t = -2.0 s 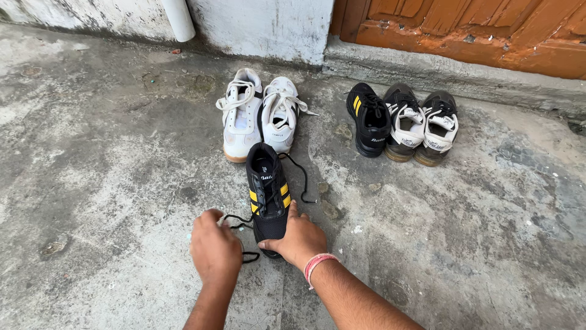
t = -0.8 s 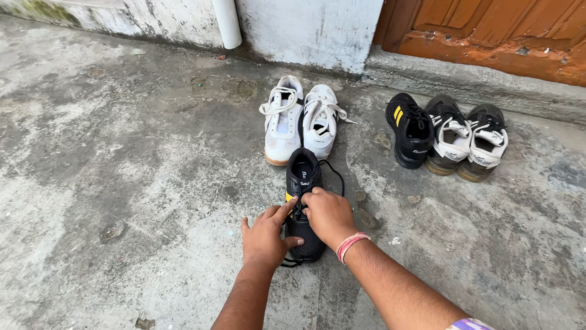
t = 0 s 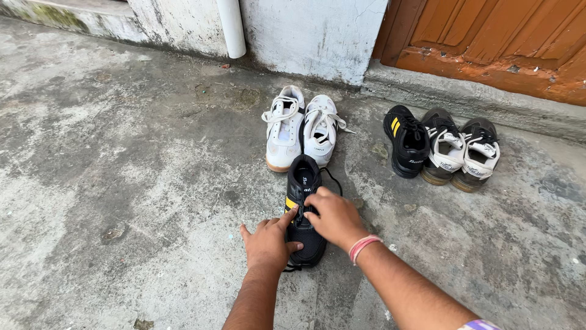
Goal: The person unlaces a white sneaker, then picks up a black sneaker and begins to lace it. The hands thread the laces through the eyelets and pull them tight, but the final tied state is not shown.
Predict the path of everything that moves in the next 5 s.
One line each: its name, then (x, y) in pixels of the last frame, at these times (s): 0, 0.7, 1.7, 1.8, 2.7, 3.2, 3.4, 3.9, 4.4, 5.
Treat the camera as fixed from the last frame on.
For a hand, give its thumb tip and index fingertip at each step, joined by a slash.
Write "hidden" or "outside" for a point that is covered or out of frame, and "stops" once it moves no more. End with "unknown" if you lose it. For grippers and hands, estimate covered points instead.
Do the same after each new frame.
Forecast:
right hand: (307, 216)/(309, 205) (325, 214)/(327, 214) (310, 222)/(313, 211) (306, 220)/(308, 215) (308, 220)/(307, 213) (331, 221)/(332, 215) (307, 221)/(307, 213) (333, 216)/(334, 214) (314, 217)/(313, 214) (308, 219)/(308, 217)

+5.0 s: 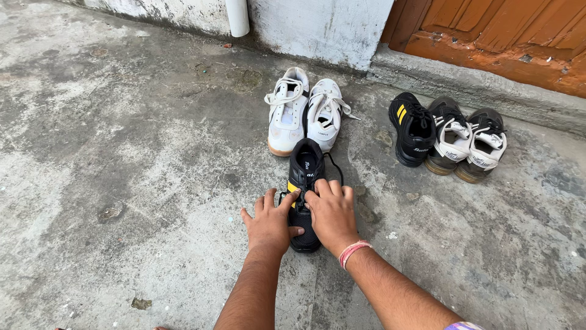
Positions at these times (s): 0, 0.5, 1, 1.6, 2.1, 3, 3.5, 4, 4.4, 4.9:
left hand: (302, 236)/(297, 192) (302, 236)/(297, 192) (302, 235)/(298, 191) (301, 235)/(297, 190) (300, 235)/(296, 190) (304, 228)/(290, 189) (298, 223)/(305, 189) (289, 201)/(286, 162) (282, 190)/(288, 160) (305, 194)/(311, 182)
right hand: (309, 205)/(309, 202) (331, 199)/(330, 192) (311, 203)/(308, 202) (309, 207)/(308, 197) (324, 200)/(320, 202) (353, 183)/(346, 175) (373, 199)/(369, 198) (357, 114)/(362, 110) (356, 135)/(343, 95) (302, 224)/(321, 194)

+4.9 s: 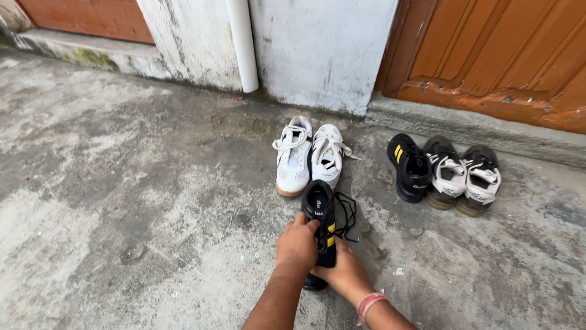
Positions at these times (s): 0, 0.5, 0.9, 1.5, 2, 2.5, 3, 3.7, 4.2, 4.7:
black sneaker with yellow stripes and black laces: (320, 230) (312, 234) (314, 238) (313, 240) (311, 243) (310, 244) (308, 244) stops
left hand: (312, 237)/(317, 225) (316, 241)/(314, 235) (311, 235)/(309, 236) (317, 239)/(314, 239) (301, 241)/(300, 240) (312, 246)/(310, 241) (291, 242)/(290, 235) (306, 244)/(305, 242) (294, 244)/(293, 238) (307, 245)/(303, 242)
right hand: (310, 268)/(328, 237) (307, 253)/(333, 222) (302, 261)/(336, 229) (303, 258)/(333, 228) (296, 269)/(332, 229) (305, 269)/(330, 229) (296, 273)/(330, 227) (309, 268)/(327, 229) (298, 270)/(329, 227) (306, 262)/(327, 224)

